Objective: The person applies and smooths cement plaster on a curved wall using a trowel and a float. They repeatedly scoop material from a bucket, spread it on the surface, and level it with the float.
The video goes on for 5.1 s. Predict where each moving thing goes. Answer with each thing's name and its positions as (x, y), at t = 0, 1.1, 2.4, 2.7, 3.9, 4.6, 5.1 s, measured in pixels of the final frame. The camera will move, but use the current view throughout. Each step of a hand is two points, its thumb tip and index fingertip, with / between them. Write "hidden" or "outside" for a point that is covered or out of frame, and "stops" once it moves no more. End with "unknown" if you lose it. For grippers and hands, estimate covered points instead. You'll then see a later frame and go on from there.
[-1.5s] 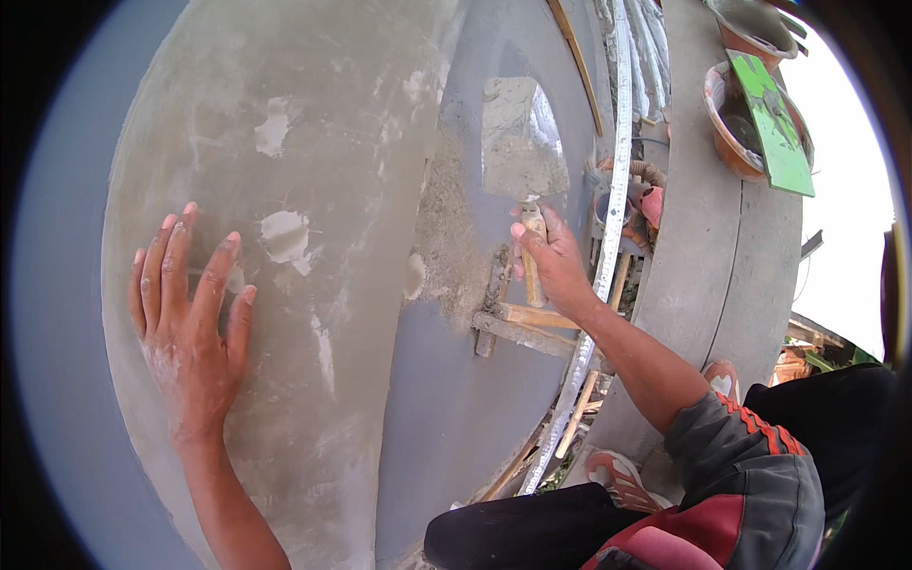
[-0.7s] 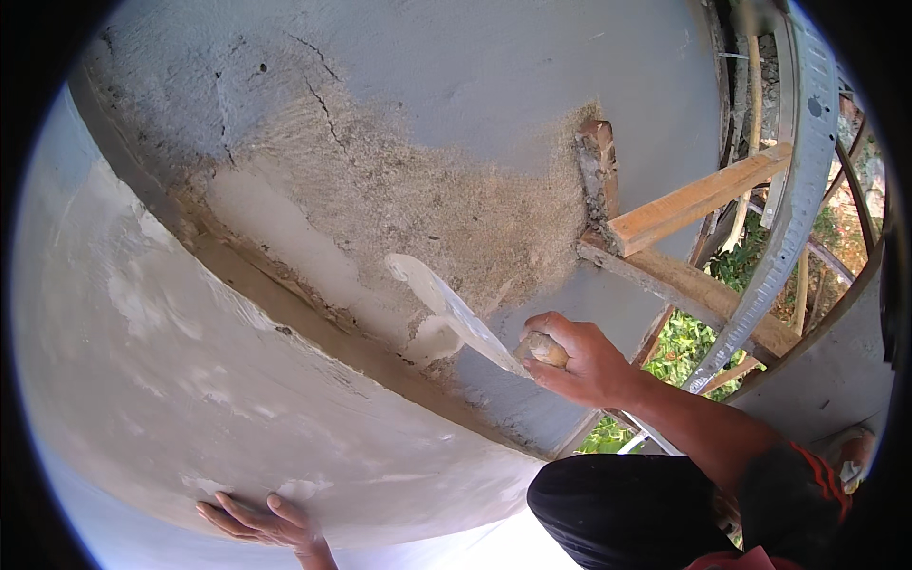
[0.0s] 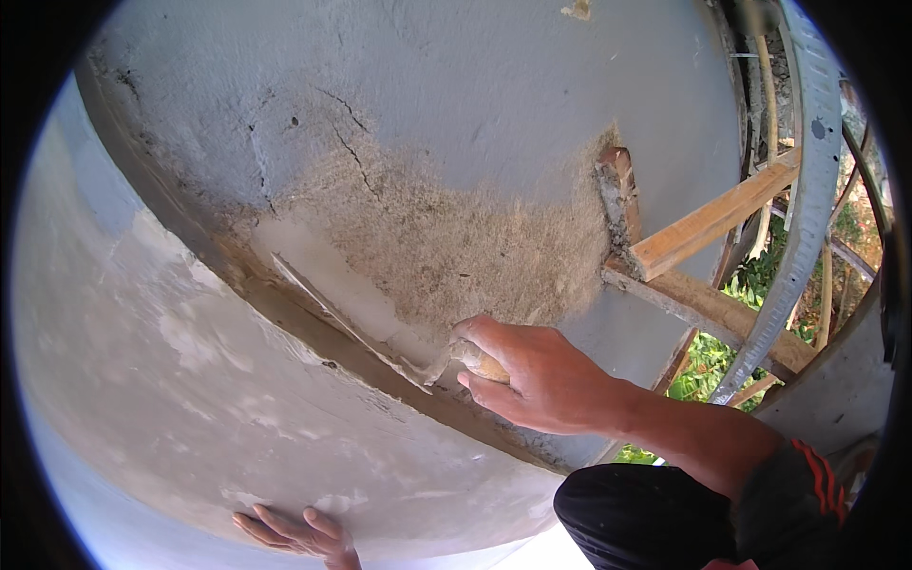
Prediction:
metal trowel with wooden handle: (392, 356) (353, 348) (505, 408) (478, 359) (365, 362) (398, 353) (392, 377)
right hand: (466, 387)/(464, 342) (421, 366)/(425, 326) (551, 419)/(549, 389) (537, 387)/(532, 348) (419, 373)/(427, 339) (471, 381)/(467, 346) (460, 379)/(458, 339)

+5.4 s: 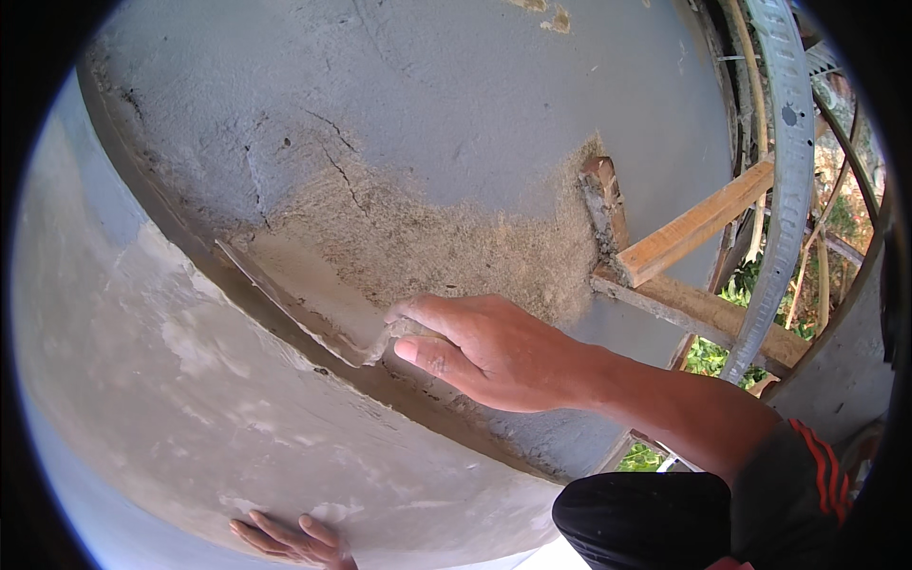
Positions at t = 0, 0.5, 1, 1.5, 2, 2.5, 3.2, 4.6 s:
metal trowel with wooden handle: (322, 331) (367, 349) (378, 386) (387, 276) (408, 333) (445, 343) (427, 366) (423, 404)
right hand: (407, 350)/(411, 325) (430, 369)/(426, 336) (445, 388)/(439, 355) (463, 351)/(453, 299) (479, 407)/(473, 356) (506, 405)/(507, 367) (483, 400)/(488, 366) (481, 412)/(488, 393)

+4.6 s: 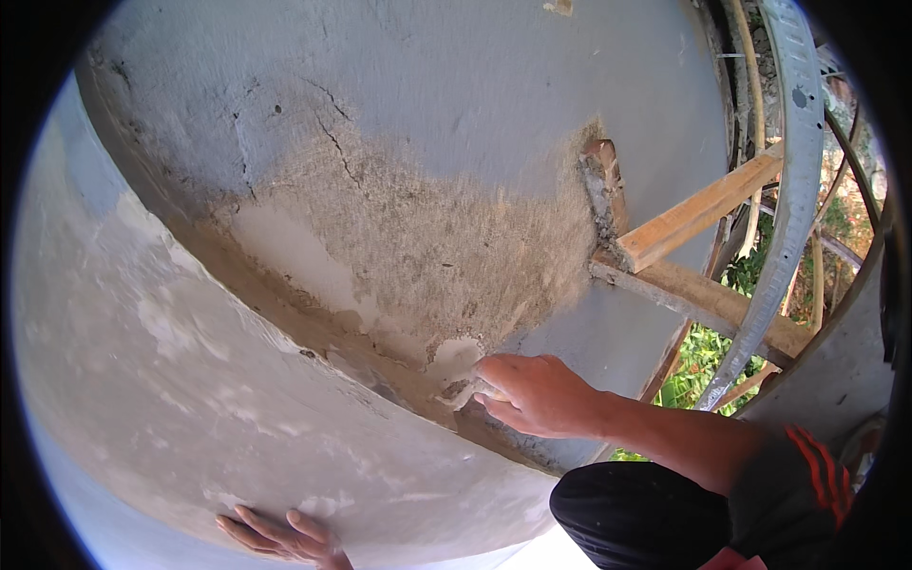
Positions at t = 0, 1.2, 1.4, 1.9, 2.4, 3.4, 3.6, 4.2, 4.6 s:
metal trowel with wooden handle: (416, 390) (430, 392) (412, 389) (472, 412) (483, 422) (449, 285) (497, 314) (523, 365) (501, 340)
right hand: (476, 399)/(484, 380) (489, 402)/(496, 380) (475, 392)/(482, 368) (519, 418)/(523, 396) (528, 421)/(531, 399) (530, 345)/(534, 304) (553, 364)/(558, 324) (576, 410)/(582, 378) (555, 399)/(562, 368)

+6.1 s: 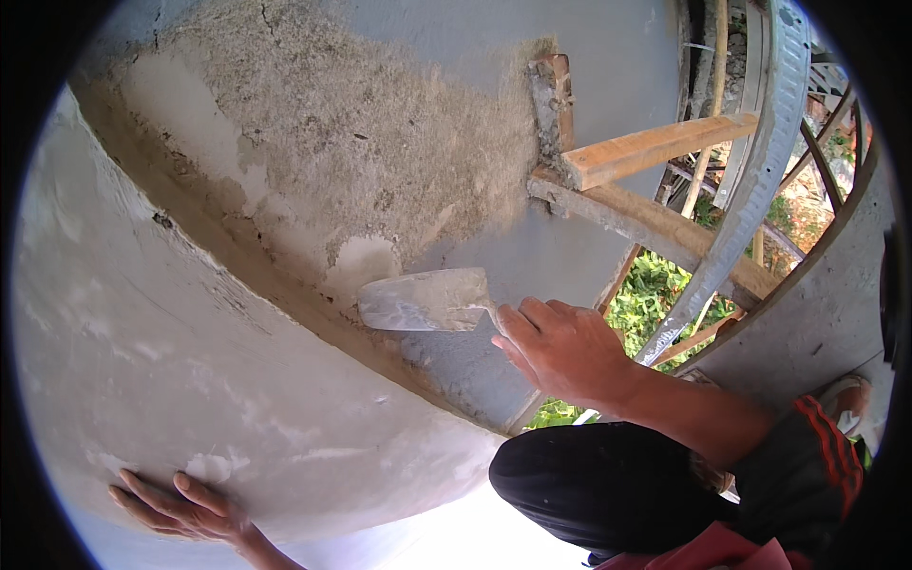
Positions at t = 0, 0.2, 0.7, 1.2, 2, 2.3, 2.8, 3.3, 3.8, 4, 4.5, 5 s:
metal trowel with wooden handle: (446, 301) (438, 270) (448, 326) (426, 305) (400, 338) (386, 324) (403, 312) (404, 330) (450, 371) (437, 329) (391, 347) (438, 366)
right hand: (505, 347)/(509, 315) (500, 338)/(508, 303) (505, 329)/(489, 358) (489, 344)/(495, 313) (462, 346)/(463, 316) (454, 338)/(457, 308) (470, 332)/(476, 304) (472, 343)/(476, 316) (505, 370)/(512, 354) (480, 321)/(491, 349) (429, 330)/(451, 344) (471, 362)/(479, 380)

